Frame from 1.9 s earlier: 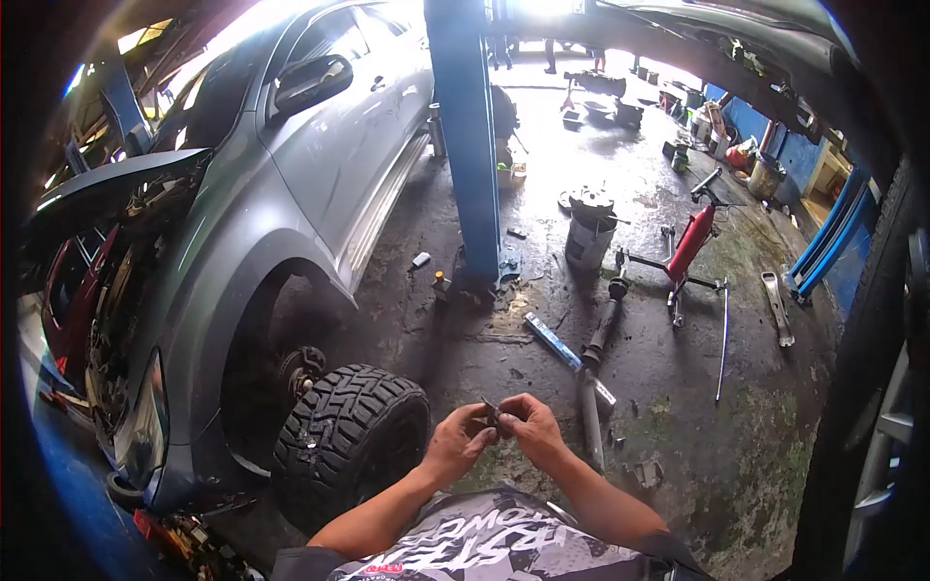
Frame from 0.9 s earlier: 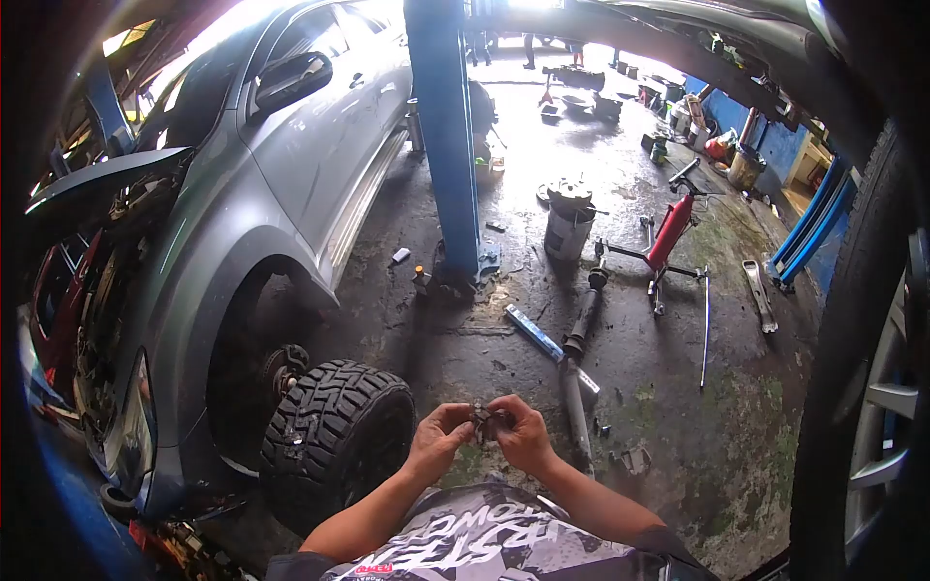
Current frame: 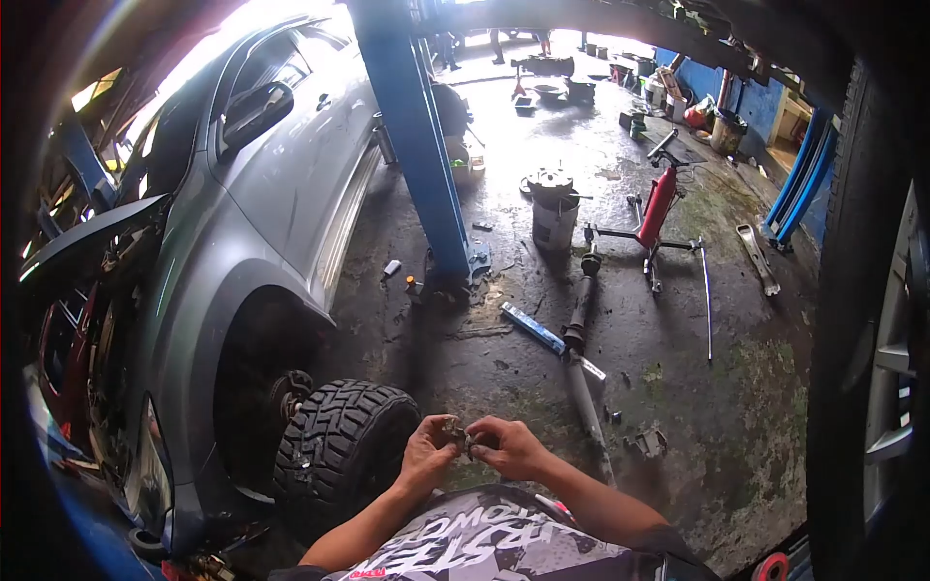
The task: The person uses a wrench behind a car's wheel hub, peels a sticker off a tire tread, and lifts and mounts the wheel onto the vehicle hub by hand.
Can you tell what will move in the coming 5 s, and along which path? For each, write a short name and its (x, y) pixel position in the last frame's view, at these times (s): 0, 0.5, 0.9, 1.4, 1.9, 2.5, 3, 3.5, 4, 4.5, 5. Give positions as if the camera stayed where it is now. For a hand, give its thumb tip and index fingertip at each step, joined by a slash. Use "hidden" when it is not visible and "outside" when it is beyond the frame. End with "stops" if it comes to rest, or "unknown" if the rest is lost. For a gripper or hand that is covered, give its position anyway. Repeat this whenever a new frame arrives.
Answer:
left hand: (460, 447)/(457, 423) (471, 452)/(468, 419) (460, 444)/(454, 436) (464, 454)/(463, 449) (457, 448)/(459, 442) stops
right hand: (477, 450)/(471, 432) (483, 436)/(480, 422) (470, 459)/(464, 431) (469, 456)/(466, 429) (466, 457)/(461, 443) (474, 445)/(474, 428) (478, 447)/(475, 436) (480, 452)/(475, 438) (575, 525)/(580, 516) (569, 522)/(568, 523) (572, 481)/(569, 475)

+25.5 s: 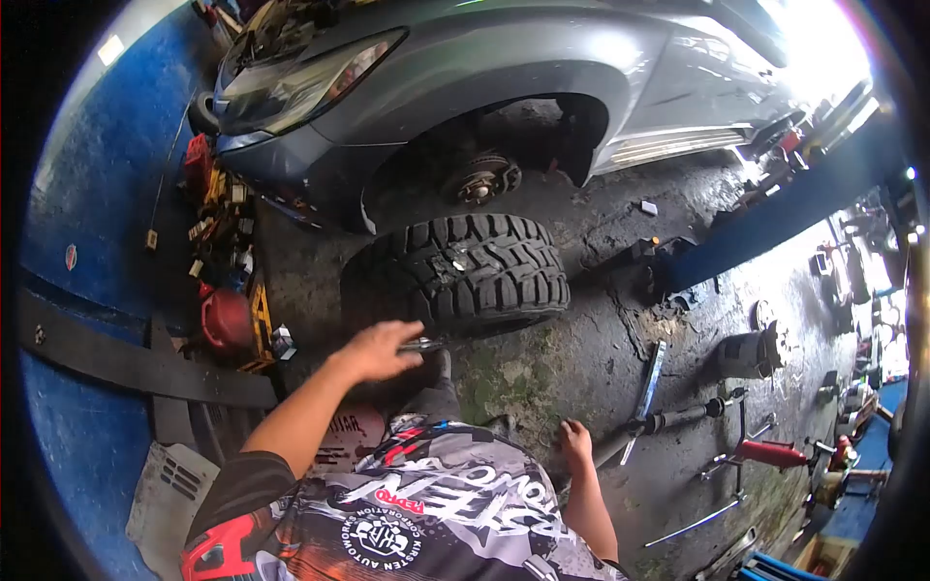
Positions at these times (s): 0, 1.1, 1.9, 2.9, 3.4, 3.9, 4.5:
off-road wheel with knobby black tire: (456, 276) (478, 329) (490, 339) (495, 343) (490, 321) (502, 293) (515, 248)
left hand: (417, 362)/(417, 327) (389, 255)/(382, 249) (428, 296)/(416, 288) (438, 304)/(428, 297) (437, 258)/(415, 244) (460, 233)/(439, 212) (515, 181)/(496, 163)
right hand: (560, 424)/(564, 421) (515, 328)/(544, 310) (552, 323)/(578, 305) (560, 323)/(584, 306) (556, 261)/(569, 252) (575, 213)/(578, 213) (510, 251)/(512, 226)

